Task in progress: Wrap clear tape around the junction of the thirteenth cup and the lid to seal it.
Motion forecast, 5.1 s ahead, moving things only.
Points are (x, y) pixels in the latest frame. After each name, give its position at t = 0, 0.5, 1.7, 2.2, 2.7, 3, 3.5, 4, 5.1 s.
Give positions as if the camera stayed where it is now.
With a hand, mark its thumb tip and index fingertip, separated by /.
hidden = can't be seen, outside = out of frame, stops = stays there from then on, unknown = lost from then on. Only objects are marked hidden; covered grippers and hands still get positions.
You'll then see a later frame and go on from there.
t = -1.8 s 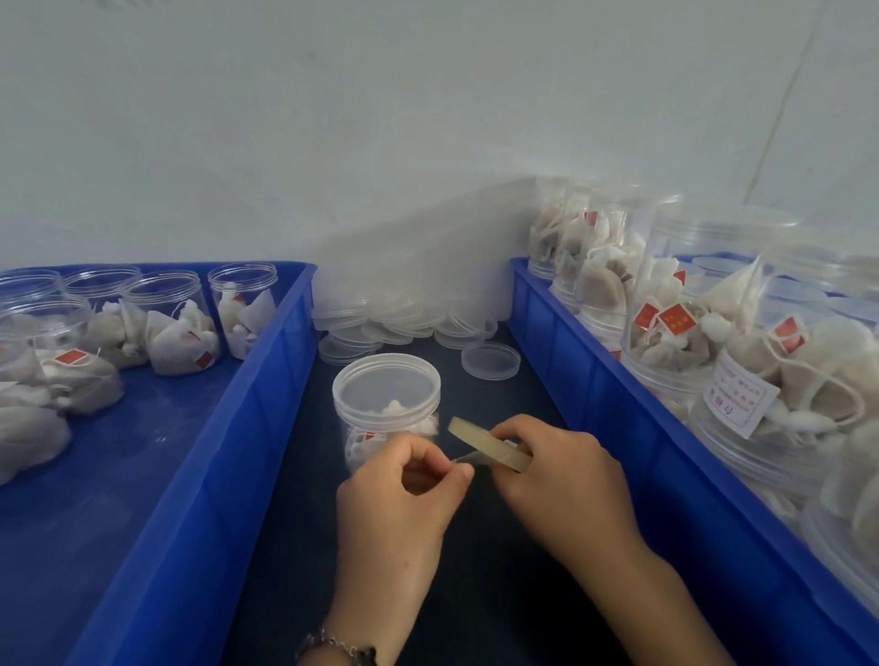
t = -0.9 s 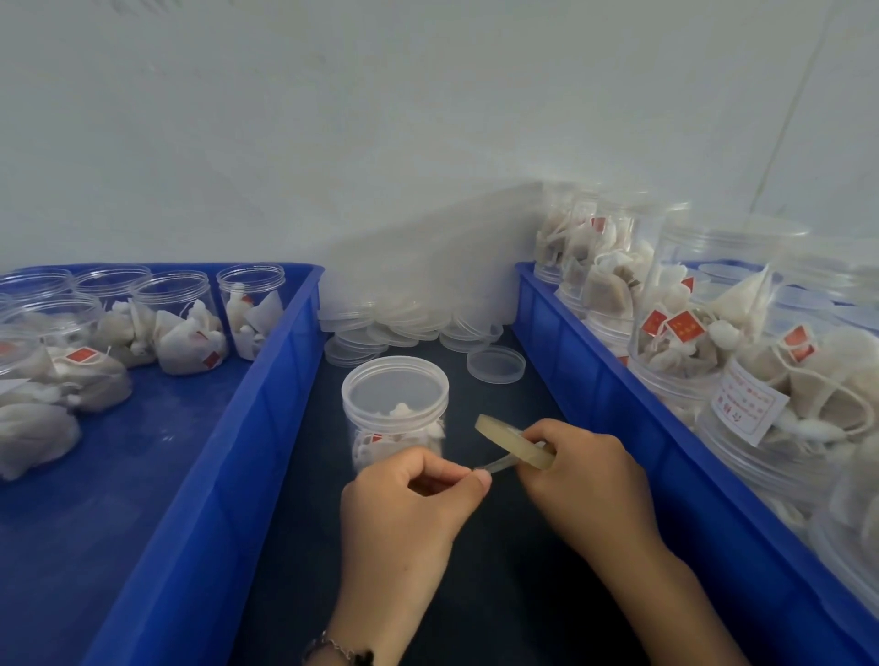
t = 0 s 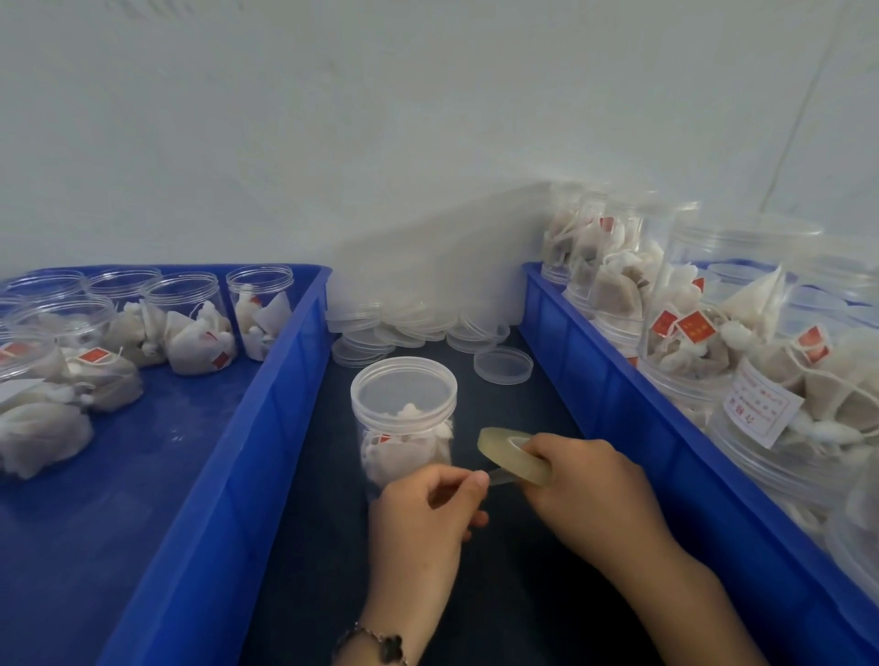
roll of clear tape: (519, 456) (522, 453) (527, 429) (524, 422) (526, 417) (524, 418) (523, 418) (524, 417) (532, 409)
lidded clear cup of tea bags: (405, 430) (405, 430) (405, 430) (405, 430) (405, 430) (405, 430) (405, 430) (405, 430) (402, 449)
left hand: (479, 473)/(487, 480) (521, 483)/(517, 503) (391, 434)/(392, 446) (391, 430)/(382, 442) (392, 427)/(380, 439) (397, 426)/(375, 441) (389, 431)/(382, 434) (388, 423)/(338, 400) (457, 453)/(362, 404)
right hand: (515, 464)/(507, 449) (525, 459)/(513, 454) (510, 462)/(522, 454) (491, 461)/(511, 445) (481, 461)/(510, 445) (482, 461)/(507, 440) (482, 461)/(505, 438) (487, 459)/(507, 436) (492, 449)/(514, 426)

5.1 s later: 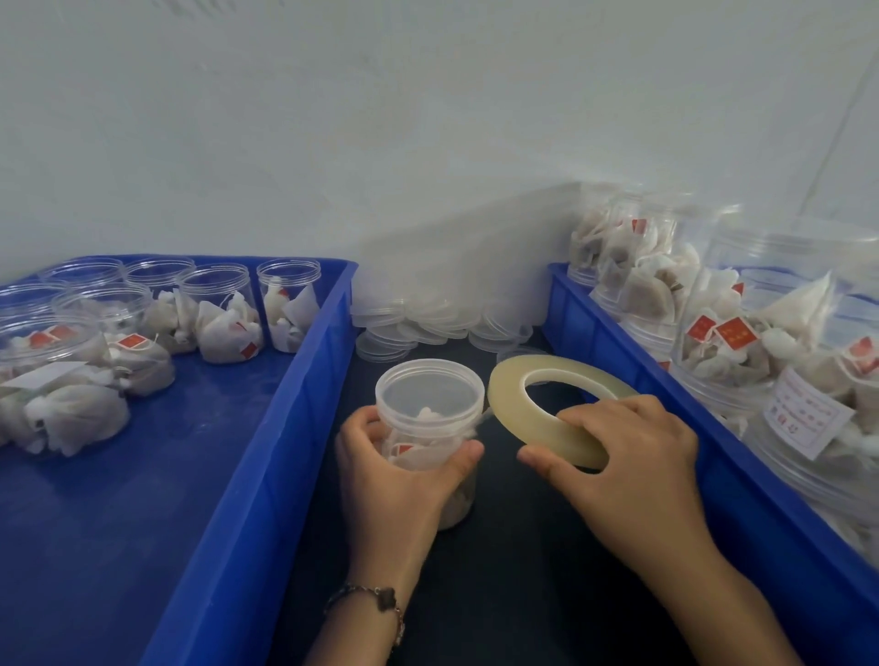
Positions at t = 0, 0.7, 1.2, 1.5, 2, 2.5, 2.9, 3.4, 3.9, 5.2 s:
roll of clear tape: (564, 409) (574, 403) (563, 402) (559, 399) (550, 416) (551, 416) (551, 418) (556, 423) (564, 399) (549, 431)
lidded clear cup of tea bags: (431, 444) (485, 489) (498, 509) (514, 523) (522, 528) (511, 529) (527, 527) (503, 502) (496, 500) (515, 524)
left hand: (487, 450)/(392, 398) (501, 458)/(454, 426) (499, 463)/(481, 448) (506, 484)/(498, 470) (534, 444)/(518, 434) (425, 427)/(478, 442) (464, 433)/(466, 422) (585, 505)/(459, 397) (524, 472)/(481, 414) (453, 413)/(451, 410)
right hand: (525, 448)/(543, 426) (558, 427)/(563, 389) (575, 428)/(560, 412) (576, 421)/(560, 408) (539, 440)/(559, 454) (543, 439)/(561, 454) (554, 436)/(561, 455) (560, 429)/(564, 461) (582, 412)/(570, 400) (547, 435)/(543, 430)

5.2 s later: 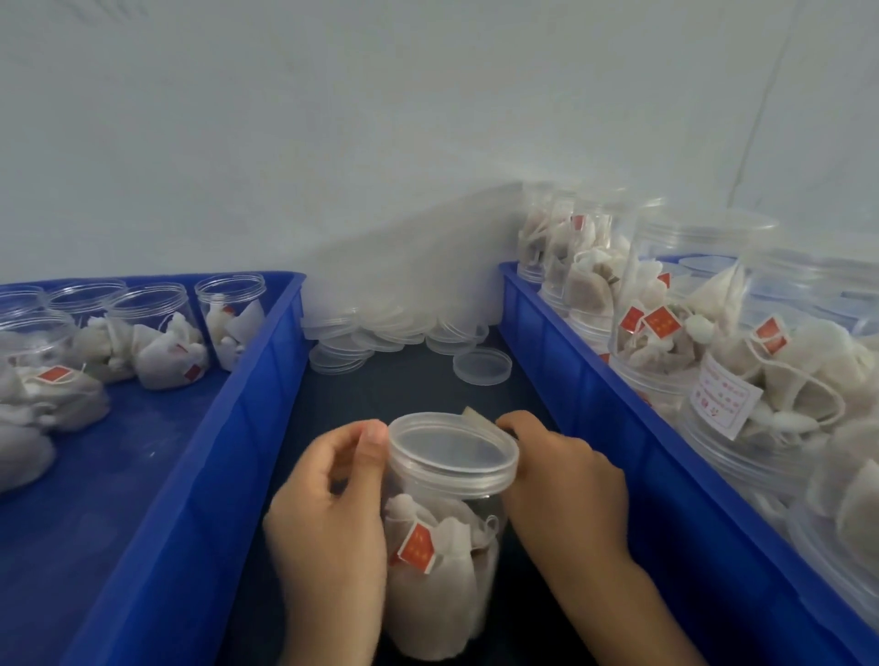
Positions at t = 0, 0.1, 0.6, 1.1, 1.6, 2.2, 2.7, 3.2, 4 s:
roll of clear tape: (494, 433) (498, 432) (485, 438) (498, 429) (485, 433) (474, 434) (492, 444) (537, 411) (503, 410)
lidded clear cup of tea bags: (444, 536) (446, 526) (405, 506) (444, 548) (467, 554) (407, 491) (379, 490) (382, 484) (374, 468)
left hand: (379, 426)/(386, 421) (393, 434)/(396, 407) (431, 459)/(360, 392) (465, 502)/(432, 419) (526, 492)/(453, 435) (483, 503)/(361, 393) (460, 483)/(328, 390) (454, 467)/(351, 411) (443, 455)/(350, 410)
right hand: (493, 436)/(489, 432) (496, 434)/(495, 429) (461, 453)/(460, 424) (494, 429)/(485, 425) (465, 461)/(471, 441) (445, 468)/(440, 410) (434, 471)/(431, 385) (446, 440)/(454, 375) (424, 406)/(429, 357)

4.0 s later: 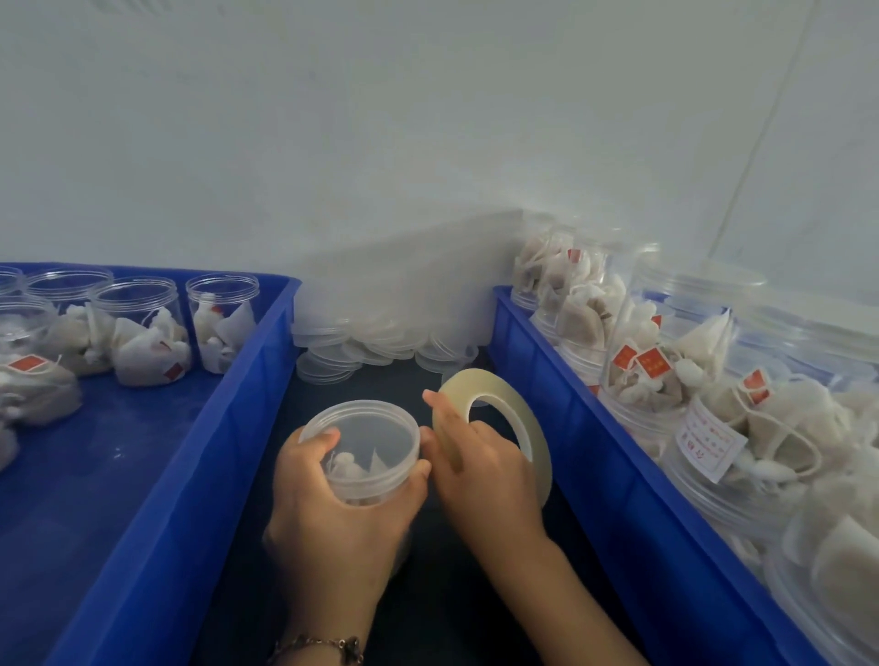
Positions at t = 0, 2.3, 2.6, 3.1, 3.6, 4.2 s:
roll of clear tape: (494, 437) (499, 428) (490, 428) (522, 438) (488, 437) (432, 382)
lidded clear cup of tea bags: (363, 488) (367, 509) (361, 510) (361, 509) (369, 509) (378, 529)
left hand: (434, 478)/(343, 426) (446, 455)/(425, 385) (428, 439)/(416, 393) (432, 440)/(417, 400) (445, 434)/(420, 397) (453, 464)/(438, 428)
right hand: (417, 427)/(424, 378) (416, 438)/(435, 365) (437, 443)/(441, 364) (429, 452)/(434, 373) (426, 448)/(430, 408) (403, 386)/(393, 365)

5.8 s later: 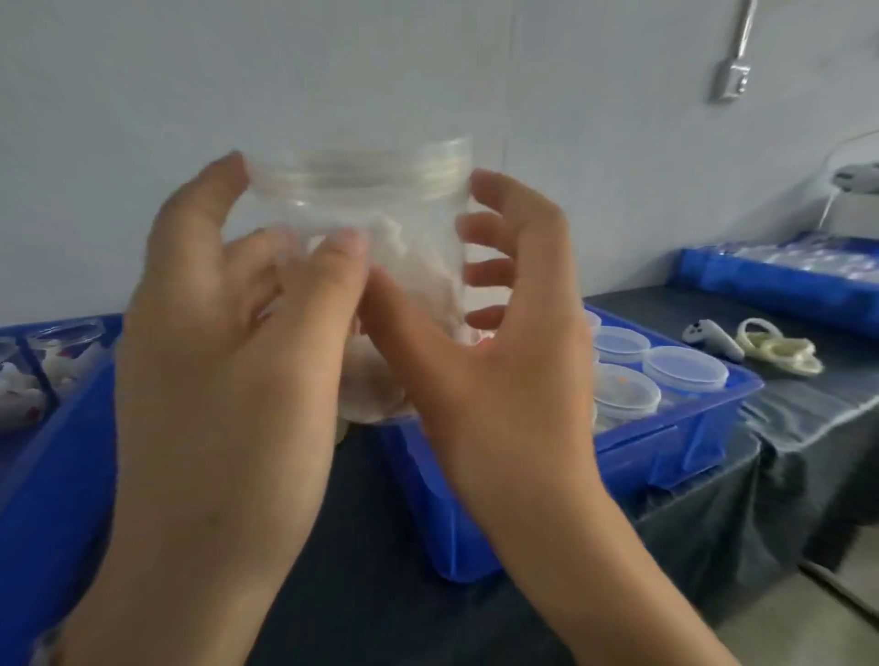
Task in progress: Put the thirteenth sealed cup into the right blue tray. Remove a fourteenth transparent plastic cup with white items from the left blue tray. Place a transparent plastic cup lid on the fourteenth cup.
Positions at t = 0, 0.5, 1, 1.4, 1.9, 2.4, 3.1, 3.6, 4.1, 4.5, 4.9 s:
lidded clear cup of tea bags: (368, 282) (609, 341) (572, 345) hidden hidden hidden hidden (464, 380) hidden hidden hidden
clear cup of tea bags with white label: hidden hidden hidden outside outside outside outside (142, 460) (221, 481) (218, 448) (202, 445)
right hand: (326, 276)/(449, 160) (607, 347)/(649, 295) (578, 347)/(610, 299) (324, 389)/(345, 323) outside outside outside (63, 477)/(89, 411) (186, 481)/(192, 444) (203, 458)/(206, 418) (307, 382)/(303, 361)

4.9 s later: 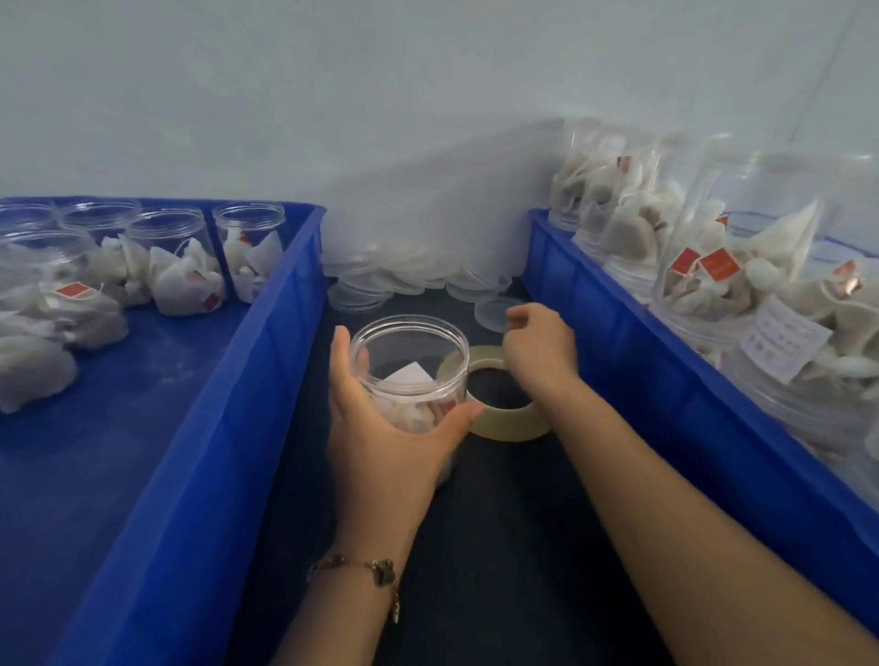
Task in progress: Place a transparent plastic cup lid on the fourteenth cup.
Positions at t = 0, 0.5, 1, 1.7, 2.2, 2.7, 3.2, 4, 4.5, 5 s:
clear plastic lid: (501, 314) (513, 319) (425, 282) (409, 336) (407, 344) stops
left hand: (482, 412)/(341, 317) (474, 406)/(365, 338) (481, 407)/(364, 331) (488, 407)/(360, 328) (486, 405)/(364, 329) (487, 406)/(364, 328) (474, 394)/(373, 334) (471, 408)/(378, 338) (481, 403)/(366, 327) (487, 406)/(378, 335)
right hand: (517, 332)/(509, 301) (491, 329)/(492, 333) (446, 250)/(428, 243) (385, 366)/(349, 303) (367, 392)/(360, 318) (372, 377)/(357, 273) (324, 330)/(403, 306) (333, 381)/(407, 309) (360, 380)/(341, 306) (335, 362)/(378, 308)

